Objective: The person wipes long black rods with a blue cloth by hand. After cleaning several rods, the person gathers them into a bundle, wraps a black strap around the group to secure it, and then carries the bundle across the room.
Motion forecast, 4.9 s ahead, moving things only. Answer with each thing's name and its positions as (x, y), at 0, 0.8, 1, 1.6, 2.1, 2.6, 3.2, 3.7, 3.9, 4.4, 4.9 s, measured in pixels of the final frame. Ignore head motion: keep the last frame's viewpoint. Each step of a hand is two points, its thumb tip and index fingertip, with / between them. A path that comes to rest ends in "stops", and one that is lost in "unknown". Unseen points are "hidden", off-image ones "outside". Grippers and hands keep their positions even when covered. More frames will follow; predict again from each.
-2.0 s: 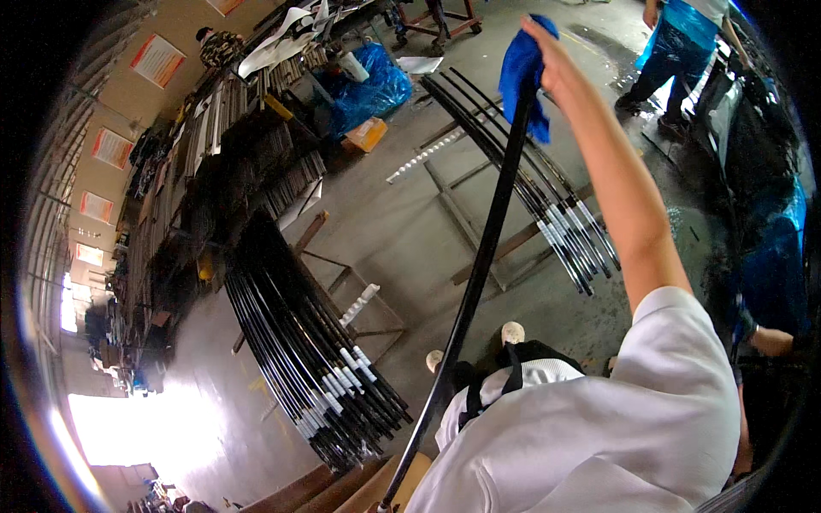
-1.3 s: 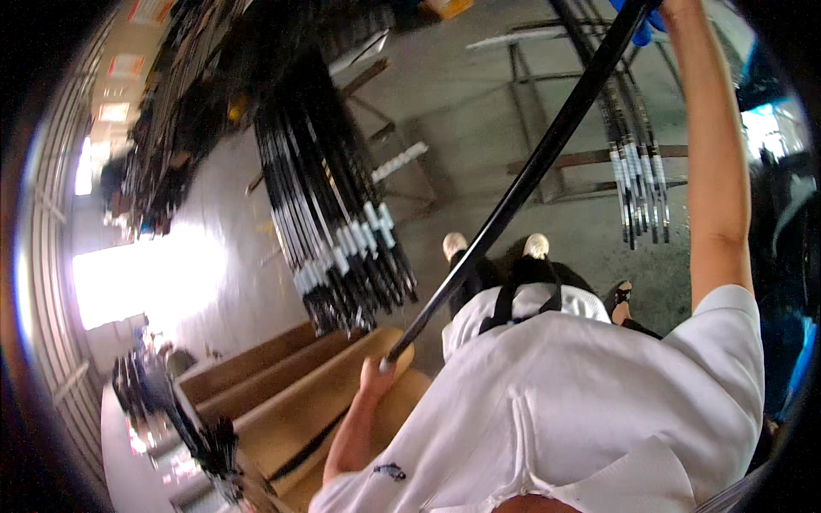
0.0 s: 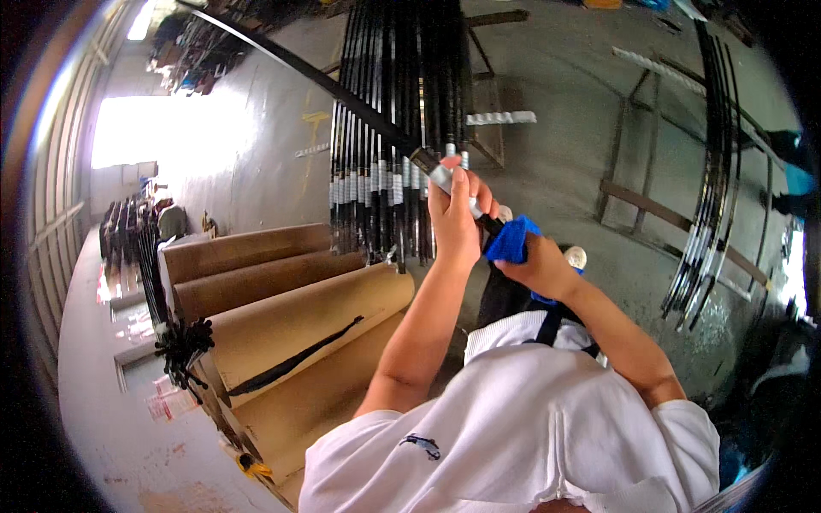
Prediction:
blue cloth: (513, 241) (579, 240) (549, 246) (575, 251) (564, 273) (620, 365) (672, 291) (659, 303) (688, 266) (707, 251) (708, 231)
long black rod with white band: (353, 103) (347, 133) (339, 135) (338, 137) hidden hidden hidden hidden hidden hidden hidden
long black rod with white band: hidden hidden hidden hidden hidden (695, 188) (707, 190) (721, 139) (730, 105) (723, 128) (643, 236)
left hand: (452, 164)/(455, 159) (357, 194)/(348, 190) (349, 194)/(340, 182) (346, 194)/(337, 183) (399, 149)/(398, 138) (680, 239)/(671, 236) (674, 268)/(675, 264) (705, 228)/(706, 224) (725, 198)/(727, 192) (684, 215)/(682, 191) (501, 269)/(496, 244)
right hand: (506, 268)/(515, 247) (576, 238)/(585, 234) (558, 241)/(568, 235) (582, 247)/(591, 246) (578, 288)/(579, 284) (617, 381)/(622, 379) (645, 310)/(655, 298) (663, 281)/(663, 265) (678, 262)/(671, 248) (703, 272)/(695, 254) (735, 213)/(726, 218)

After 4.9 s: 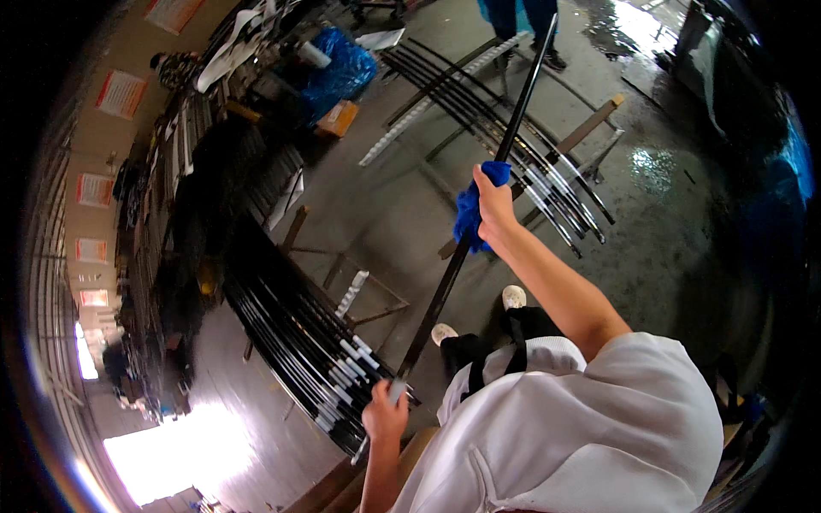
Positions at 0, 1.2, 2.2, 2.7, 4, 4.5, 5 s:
blue cloth: (477, 208) (459, 128) (429, 355) (504, 303) (605, 324) (502, 241) (476, 270)
long black rod with white band: (449, 276) (440, 282) (253, 379) (306, 306) hidden hidden hidden
long black rod with white band: hidden hidden hidden hidden (493, 158) (460, 162) (423, 153)
left hand: (405, 390)/(388, 381) (407, 410)/(401, 411) (274, 375)/(276, 363) (351, 332)/(345, 339) (537, 196)/(534, 198) (498, 221)/(498, 217) (441, 180)/(445, 169)
right hand: (475, 167)/(476, 180) (476, 41)/(461, 65) (428, 364)/(427, 345) (501, 305)/(503, 305) (616, 323)/(624, 321) (495, 254)/(498, 238) (458, 251)/(459, 251)

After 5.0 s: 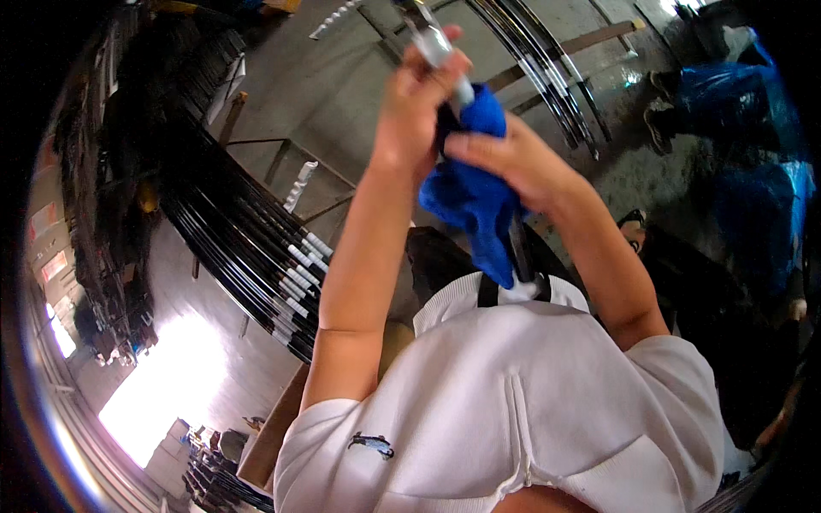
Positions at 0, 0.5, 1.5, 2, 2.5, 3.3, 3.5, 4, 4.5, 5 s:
blue cloth: (475, 186) (493, 102) outside outside (362, 206) (410, 258) (456, 260) (445, 242) (472, 241) (570, 269)
long black rod with white band: (410, 10) outside (481, 149) (432, 184) (303, 62) (198, 285) (216, 268) (253, 222) hidden hidden
left hand: (438, 51)/(440, 38) (427, 136)/(409, 129) (369, 389)/(361, 391) (374, 371)/(369, 370) (435, 241)/(421, 207) (242, 270)/(250, 268) (258, 271)/(262, 274) (304, 253)/(287, 254) (344, 197)/(340, 188) (527, 76)/(526, 81)
right hand: (453, 157)/(449, 154) (481, 140)/(463, 126) unknown

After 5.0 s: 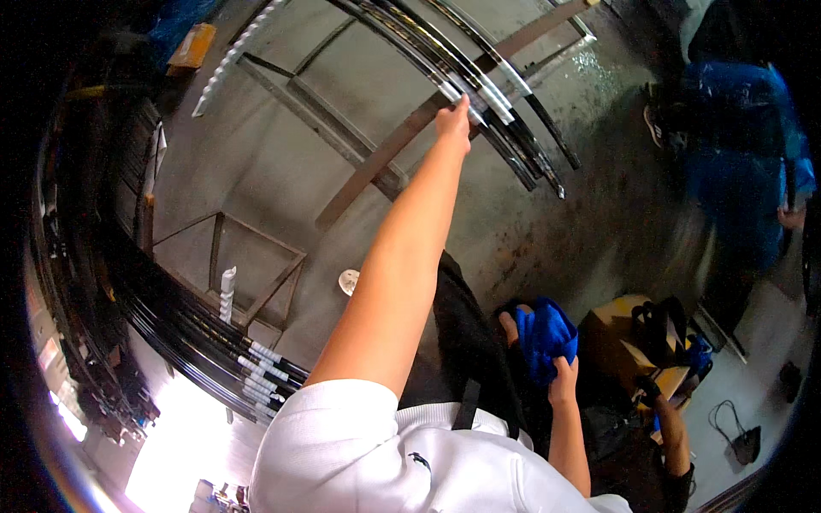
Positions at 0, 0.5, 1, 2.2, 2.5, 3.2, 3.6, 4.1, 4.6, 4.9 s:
blue cloth: (544, 336) (524, 245) (386, 436) (271, 131) hidden (161, 458) (239, 392) (345, 432) (396, 323) (380, 350)
long black rod with white band: (400, 46) (346, 107) (124, 227) (310, 351) (351, 381) (121, 319) (97, 431) (143, 456) (189, 380) (207, 351)
left hand: (463, 97)/(462, 103) (432, 240)/(441, 230) (281, 339)/(292, 286) (347, 459)/(327, 458) (362, 476)/(355, 480) (312, 400)/(302, 387) (186, 485)/(172, 431) (192, 465)/(188, 443) (249, 397)/(246, 401) (262, 376)/(256, 384)
right hand: (555, 355)/(556, 341) (497, 303)/(498, 287) (361, 417)/(360, 389) outside/(266, 33) unknown

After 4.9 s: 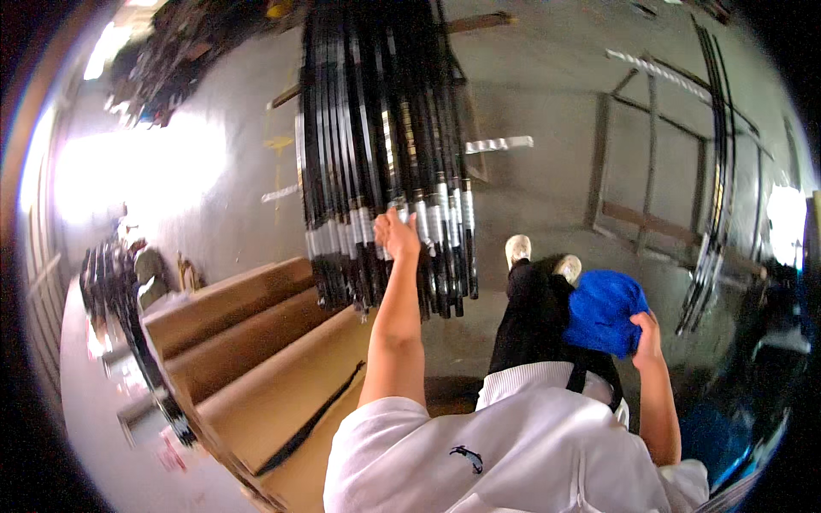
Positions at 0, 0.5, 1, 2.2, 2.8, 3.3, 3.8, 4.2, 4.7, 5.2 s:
blue cloth: (604, 312) (602, 321) (644, 378) (747, 254) hidden hidden (725, 302) (682, 312) (608, 346) (637, 336)
long black rod with white band: hidden (714, 193) (714, 193) (662, 244) (703, 289) (679, 254) (702, 138) (508, 70) (388, 75) (462, 115)
left hand: (408, 216)/(388, 213) (493, 200)/(497, 192) (688, 251)/(681, 250) (570, 350)/(552, 339) (423, 378)/(408, 380) (477, 356)/(462, 358) (677, 353)/(683, 319) (740, 229)/(729, 222) (550, 185)/(543, 183) (486, 205)/(471, 200)
right hand: (633, 315)/(624, 299) (621, 347)/(615, 330) (645, 404)/(645, 387) (778, 230)/(767, 234) unknown

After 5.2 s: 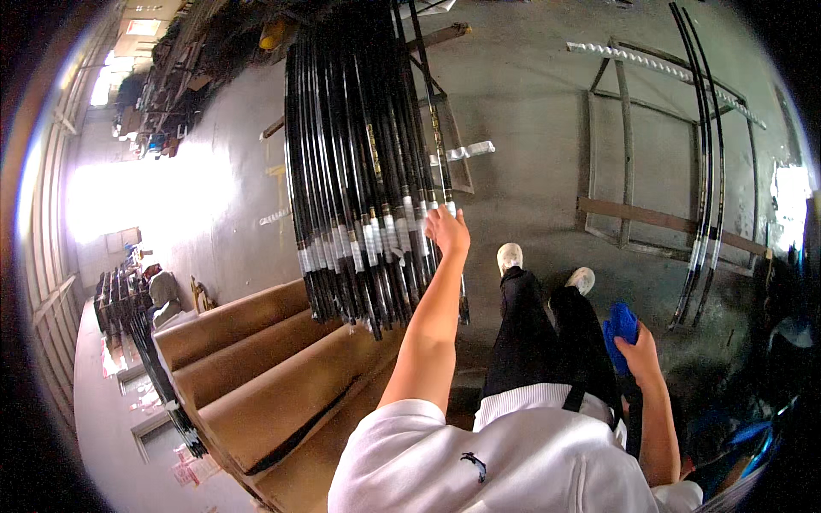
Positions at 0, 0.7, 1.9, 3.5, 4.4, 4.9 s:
blue cloth: (621, 336) (608, 359) (671, 409) hidden hidden hidden
blue cloth: hidden (712, 388) (720, 313) (668, 405) (743, 360) (781, 341)
long black rod with white band: (703, 160) (703, 160) (703, 160) (691, 198) (728, 149) (764, 194)
left hand: (457, 212)/(442, 209) (614, 249)/(613, 241) (695, 273)/(677, 269) (686, 237)/(682, 234) (779, 212)/(776, 204) (726, 290)/(733, 259)
right hand: (619, 340)/(625, 323) (612, 380)/(609, 366) (679, 439)/(676, 425) (668, 415)/(668, 404) (690, 335)/(692, 297) (741, 309)/(735, 284)

